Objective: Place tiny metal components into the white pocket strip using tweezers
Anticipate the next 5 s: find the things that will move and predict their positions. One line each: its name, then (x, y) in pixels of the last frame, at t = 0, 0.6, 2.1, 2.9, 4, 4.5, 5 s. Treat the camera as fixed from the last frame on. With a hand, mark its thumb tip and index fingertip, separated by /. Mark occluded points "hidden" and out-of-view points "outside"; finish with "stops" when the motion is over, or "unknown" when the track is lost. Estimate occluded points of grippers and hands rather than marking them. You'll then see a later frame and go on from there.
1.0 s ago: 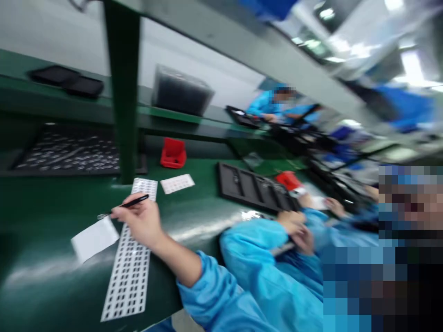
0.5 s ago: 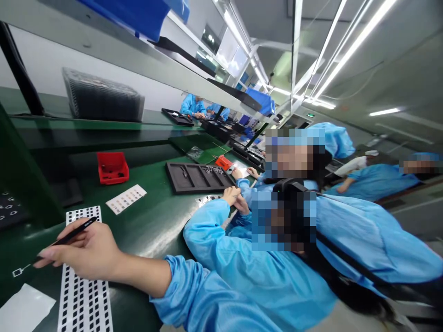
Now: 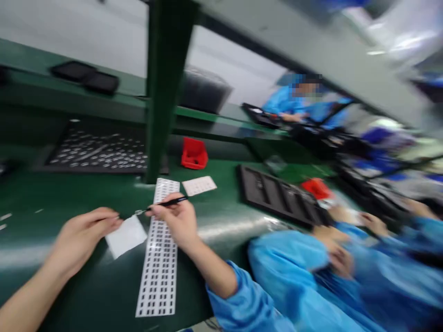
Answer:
black tweezers: (166, 204) (162, 216) (148, 222) (158, 218) (161, 213) (160, 218) (160, 214)
tiny white square frame sticker: (138, 212) (130, 226) (125, 234) (128, 229) (134, 223) (130, 229) (132, 224)
left hand: (121, 222)/(117, 217) (122, 232)/(120, 229) (137, 234)/(136, 235) (129, 226)/(128, 224) (128, 225)/(127, 219) (123, 229)/(126, 219) (132, 224)/(133, 221)
right hand: (150, 209)/(163, 203) (146, 219)/(159, 213) (142, 224)/(150, 218) (146, 222)/(157, 216) (148, 216)/(160, 211) (147, 222)/(160, 216) (149, 217)/(159, 212)

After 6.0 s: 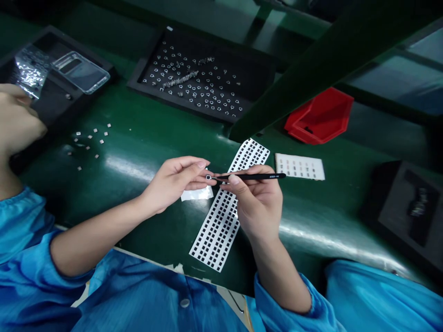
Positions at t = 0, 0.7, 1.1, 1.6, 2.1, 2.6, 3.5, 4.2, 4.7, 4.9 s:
black tweezers: (250, 177) (249, 177) (248, 177) (247, 176) (247, 176) (253, 180) (296, 172) (306, 181) (340, 168) (284, 163)
left hand: (207, 160)/(212, 164) (211, 160)/(213, 166) (209, 161)/(211, 165) (211, 162)/(211, 165) (212, 164)/(213, 166) (213, 176)/(211, 170) (215, 123)/(193, 123) (225, 83)/(225, 82) (228, 105)/(228, 107) (217, 181)/(222, 178)
right hand: (230, 176)/(247, 173) (228, 176)/(245, 173) (228, 176)/(245, 174) (227, 175)/(244, 174) (227, 176)/(244, 173) (230, 178)/(249, 177) (280, 167)/(282, 167) (286, 175)/(289, 173) (316, 158)/(318, 161) (267, 159)/(274, 159)

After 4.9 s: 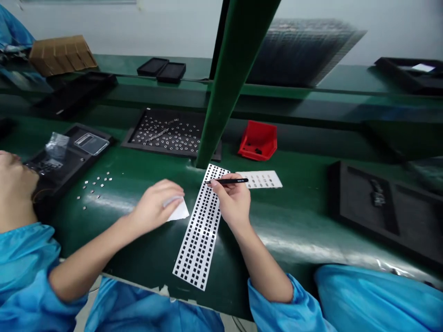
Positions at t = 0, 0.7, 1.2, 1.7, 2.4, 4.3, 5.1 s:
long white pocket strip: (204, 223) (223, 237) (226, 253) stops
left hand: (182, 200)/(186, 198) (212, 327)/(211, 296) outside/(221, 315) (218, 225)/(218, 204) (219, 225)/(220, 203) (89, 202)/(90, 199) (105, 198)/(105, 199)
right hand: (213, 180)/(222, 179) (216, 177)/(227, 176) (211, 180)/(221, 179) (220, 178)/(232, 178) (221, 179)/(232, 178) (208, 185)/(221, 183) (211, 185)/(223, 184)

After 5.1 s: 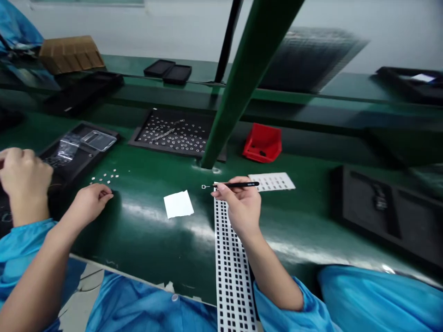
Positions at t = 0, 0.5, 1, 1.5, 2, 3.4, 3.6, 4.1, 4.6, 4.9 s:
black tweezers: (234, 185) (243, 183) (231, 187) (232, 188) (231, 192) (223, 190) stops
tiny white square frame sticker: (204, 186) (211, 182) (201, 189) (201, 191) (198, 195) (196, 193) stops
left hand: (111, 193)/(111, 195) (181, 183)/(180, 181) (197, 189)/(197, 189) (194, 192)/(194, 183) (195, 193)/(195, 185) (195, 191)/(196, 188) stops
right hand: (219, 183)/(231, 182) (230, 180)/(241, 179) (218, 185)/(229, 184) (218, 189)/(230, 185) (217, 194)/(229, 189) (209, 190)/(222, 187) stops

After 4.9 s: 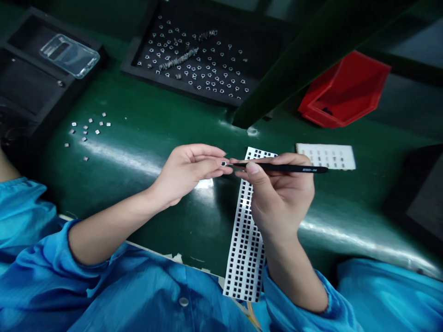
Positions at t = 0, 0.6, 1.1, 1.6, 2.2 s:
black tweezers: (278, 168) (302, 163) (305, 161) (319, 161) (297, 154)
left hand: (226, 159)/(226, 155) (215, 152)/(206, 147) (226, 70)/(222, 66) (245, 79)/(247, 82) (86, 125)/(90, 125)
right hand: (248, 163)/(273, 162) (277, 154)/(299, 155) (283, 155)/(296, 155) (289, 154)/(307, 155) (272, 149)/(287, 148)

